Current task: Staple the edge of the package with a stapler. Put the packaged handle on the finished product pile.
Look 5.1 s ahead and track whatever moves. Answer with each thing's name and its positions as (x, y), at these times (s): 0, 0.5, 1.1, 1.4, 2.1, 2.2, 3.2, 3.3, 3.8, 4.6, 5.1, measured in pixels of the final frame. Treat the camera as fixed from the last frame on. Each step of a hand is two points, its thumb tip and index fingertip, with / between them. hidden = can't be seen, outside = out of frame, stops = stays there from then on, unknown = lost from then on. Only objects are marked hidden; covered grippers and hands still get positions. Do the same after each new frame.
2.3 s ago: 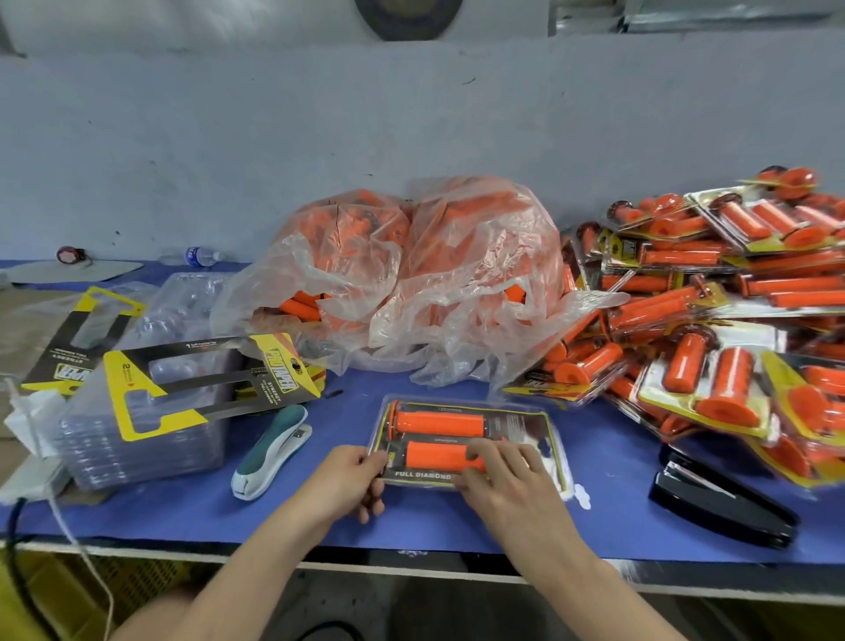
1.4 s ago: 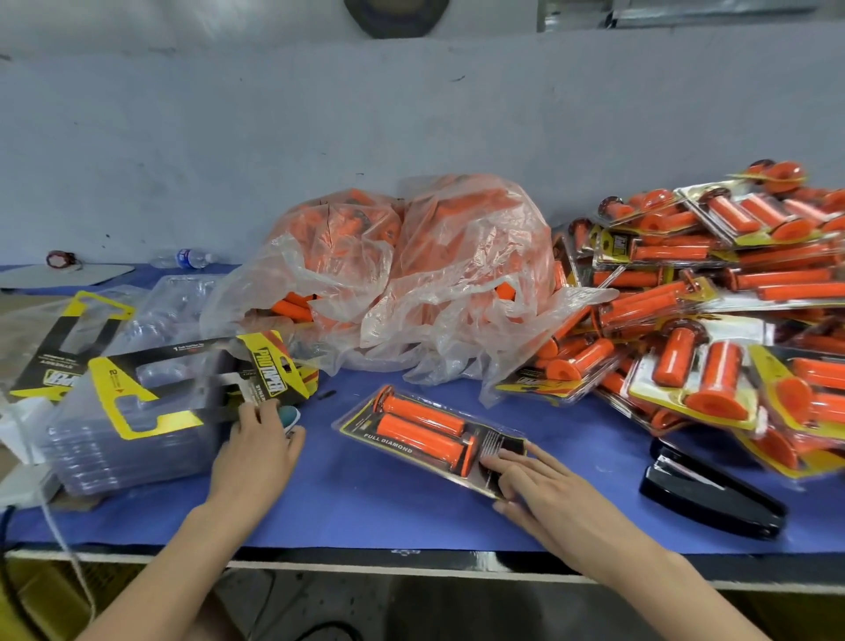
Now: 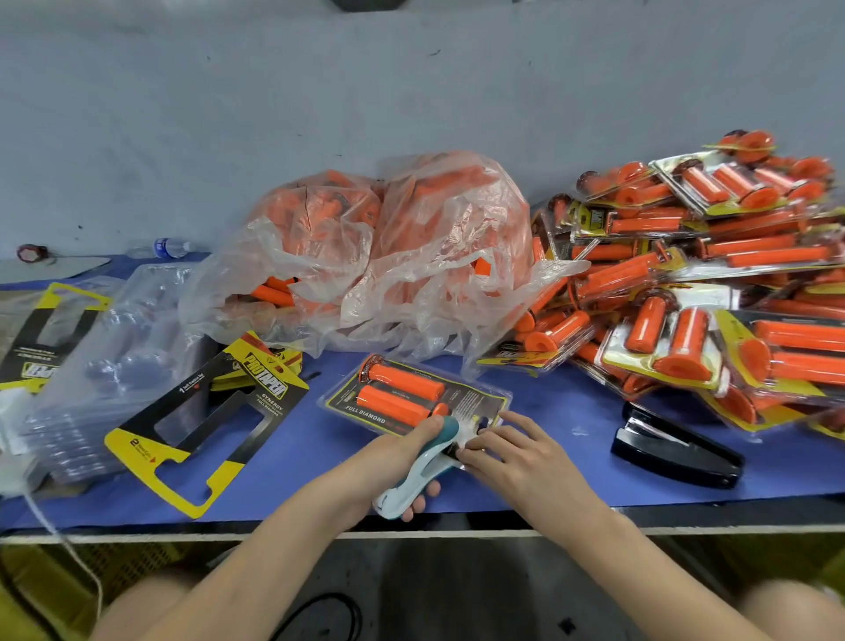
blister package of orange grips: (415, 402) (415, 402) (411, 398) (421, 382) (452, 418) (475, 406) (708, 157) (683, 151) stops
teal and white stapler: (420, 467) (416, 477) (298, 436) (293, 437) (282, 439) stops
left hand: (447, 416)/(448, 466) (445, 427)/(440, 475) (319, 406)/(268, 453) (372, 414)/(352, 373) (377, 371)/(418, 390) (408, 394)/(440, 422) (801, 108)/(781, 127) (772, 166)/(767, 178) (432, 291)/(445, 287) (101, 413)/(109, 396) (104, 403)/(115, 393)
right hand: (474, 463)/(463, 454) (459, 471)/(447, 431) (453, 450)/(442, 435) (445, 372)/(443, 370) (502, 390)/(466, 402) (534, 379)/(495, 390) (827, 283)/(803, 282) (790, 290)/(770, 285) (439, 314)/(434, 307) (91, 482)/(119, 399) (155, 407)/(163, 386)

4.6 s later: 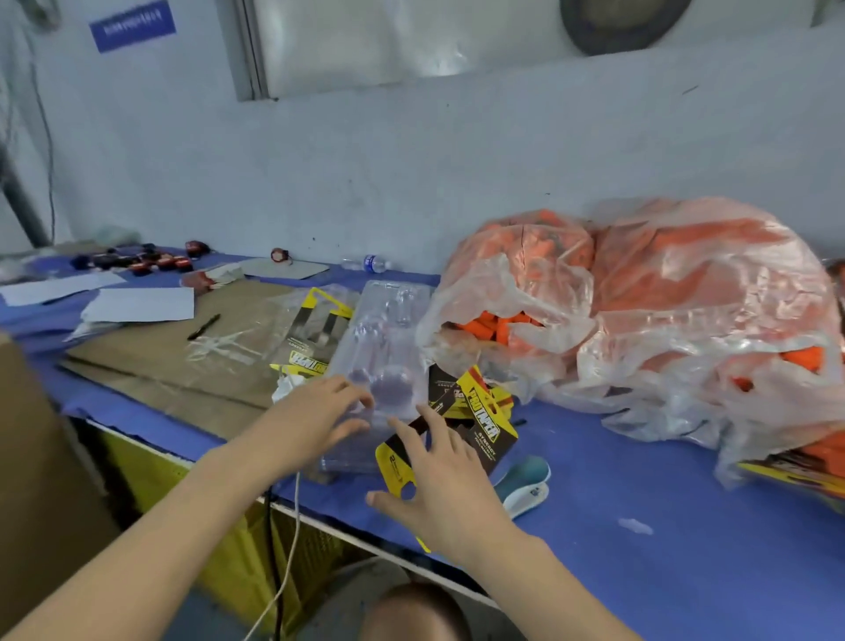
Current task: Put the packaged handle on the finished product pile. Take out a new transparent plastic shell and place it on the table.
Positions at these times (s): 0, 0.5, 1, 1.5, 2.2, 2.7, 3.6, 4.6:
clear plastic clamshell: (380, 354) (380, 354) (380, 354) (380, 354) (352, 195) (557, 44) outside outside
left hand: (370, 422)/(373, 406) (372, 413)/(376, 404) (380, 422)/(383, 397) (377, 404)/(388, 381) (244, 172)/(262, 168) (354, 141)/(382, 137) (577, 482)/(587, 499) (447, 418)/(449, 381)
right hand: (367, 490)/(389, 415) (417, 431)/(418, 410) (429, 432)/(419, 409) (434, 423)/(421, 392) (466, 383)/(456, 346) (796, 179)/(691, 206) outside (798, 616)/(775, 613)

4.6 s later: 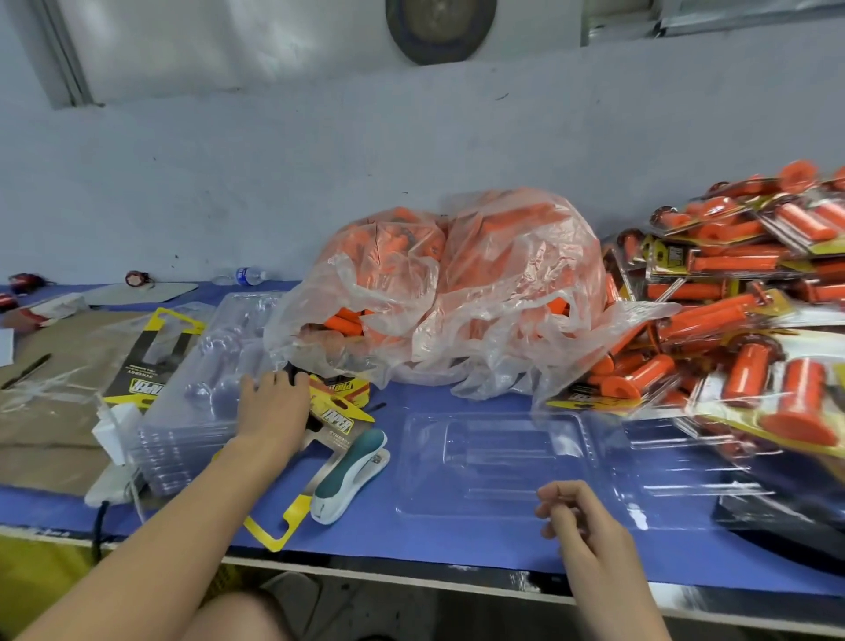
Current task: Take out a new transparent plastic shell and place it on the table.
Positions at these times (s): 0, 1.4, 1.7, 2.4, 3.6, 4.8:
black and yellow cardboard insert: (304, 456) (411, 403) (497, 400) (497, 415) (506, 418) (478, 422)
right hand: (555, 506)/(537, 508) (505, 421)/(489, 422) (580, 385)/(572, 385) (591, 385)/(547, 391) (579, 396)/(550, 408) (531, 426)/(517, 385)

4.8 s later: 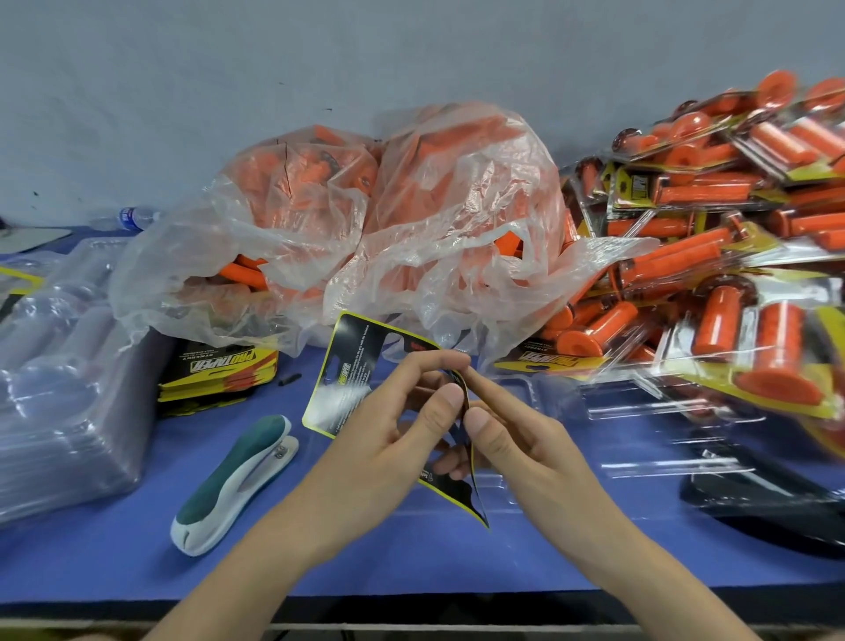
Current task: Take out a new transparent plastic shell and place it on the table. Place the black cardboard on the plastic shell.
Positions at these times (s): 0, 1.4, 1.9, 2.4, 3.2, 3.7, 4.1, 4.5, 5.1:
black and yellow cardboard insert: (396, 412) (394, 416) (395, 417) (388, 423) (483, 386) (477, 406) (484, 392) (506, 375) (417, 431)
black and yellow cardboard insert: hidden hidden hidden hidden (253, 350) (8, 312) (29, 319) stops
left hand: (458, 392)/(479, 367) (458, 395)/(475, 371) (458, 398)/(478, 371) (453, 411)/(475, 387) (147, 287)/(175, 300) outside/(1, 361) (257, 313)/(259, 286) (390, 352)/(400, 367) (313, 394)/(324, 407)
right hand: (469, 416)/(450, 359) (474, 416)/(447, 369) (474, 415)/(445, 367) (447, 441)/(426, 388) (565, 345)/(518, 374) (564, 351)/(523, 374) (572, 329)/(536, 361) (611, 320)/(558, 344) (546, 404)/(530, 375)

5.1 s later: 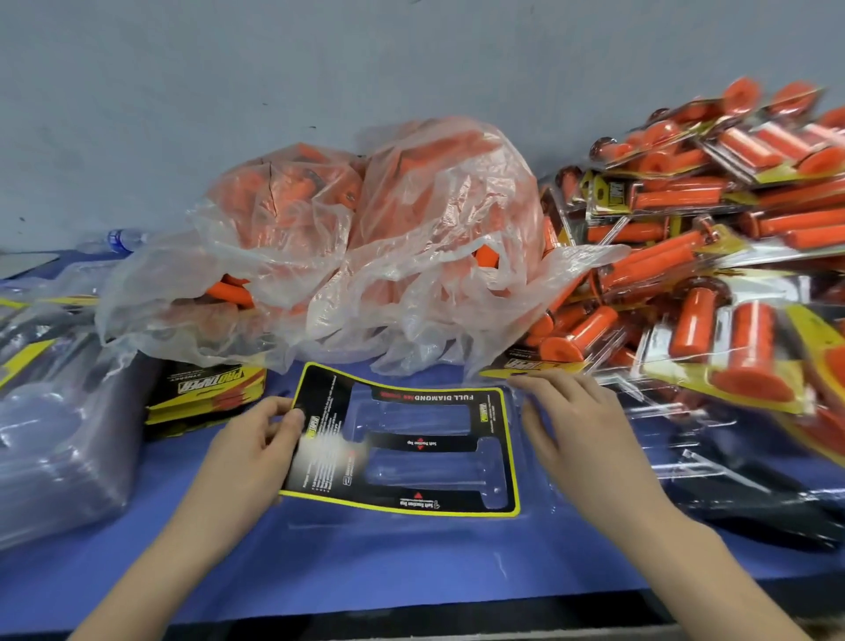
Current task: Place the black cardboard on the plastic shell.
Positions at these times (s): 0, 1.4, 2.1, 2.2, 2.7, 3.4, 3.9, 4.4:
clear plastic clamshell: (528, 456) (528, 456) (528, 456) (528, 456) (528, 456) (539, 435) (539, 456) (522, 470)
black and yellow cardboard insert: (403, 443) (426, 449) (427, 445) (428, 444) (426, 440) (430, 433) (434, 446) (419, 459)
left hand: (298, 411)/(309, 423) (362, 430)/(352, 417) (395, 435)/(397, 388) (399, 434)/(398, 389) (425, 485)/(420, 452) (383, 488)/(403, 477) (340, 508)/(340, 506) (354, 540)/(325, 522)
right hand: (528, 411)/(512, 382) (479, 449)/(477, 428) (463, 491)/(448, 434) (464, 495)/(450, 435) (478, 492)/(463, 436) (486, 494)/(484, 493) (480, 527)/(477, 524) (498, 503)/(487, 489)

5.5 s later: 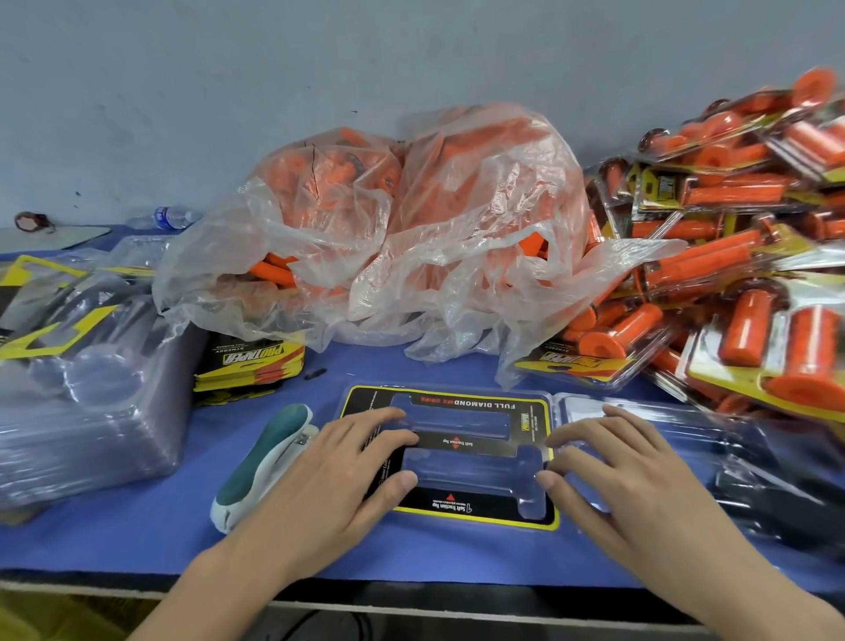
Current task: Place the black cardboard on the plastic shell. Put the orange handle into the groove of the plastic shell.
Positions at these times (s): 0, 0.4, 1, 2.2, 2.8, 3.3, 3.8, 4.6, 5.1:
orange handle grip: hidden hidden hidden hidden hidden (512, 219) (475, 349) (503, 361) (541, 414)
left hand: (412, 474)/(419, 439) (473, 537)/(476, 490) (522, 538)/(537, 507) (417, 316)/(437, 293) (503, 277)/(491, 272) (528, 235)/(495, 266) (473, 361)/(468, 316) (450, 344)/(447, 346) (480, 366)/(489, 369)
right hand: (551, 471)/(558, 481) (545, 474)/(555, 492) (548, 472)/(553, 494) (560, 361)/(547, 359) (630, 322)/(609, 318) (615, 328)/(591, 321) (524, 379)/(519, 321) (516, 384)/(516, 351) (565, 349)/(525, 322)

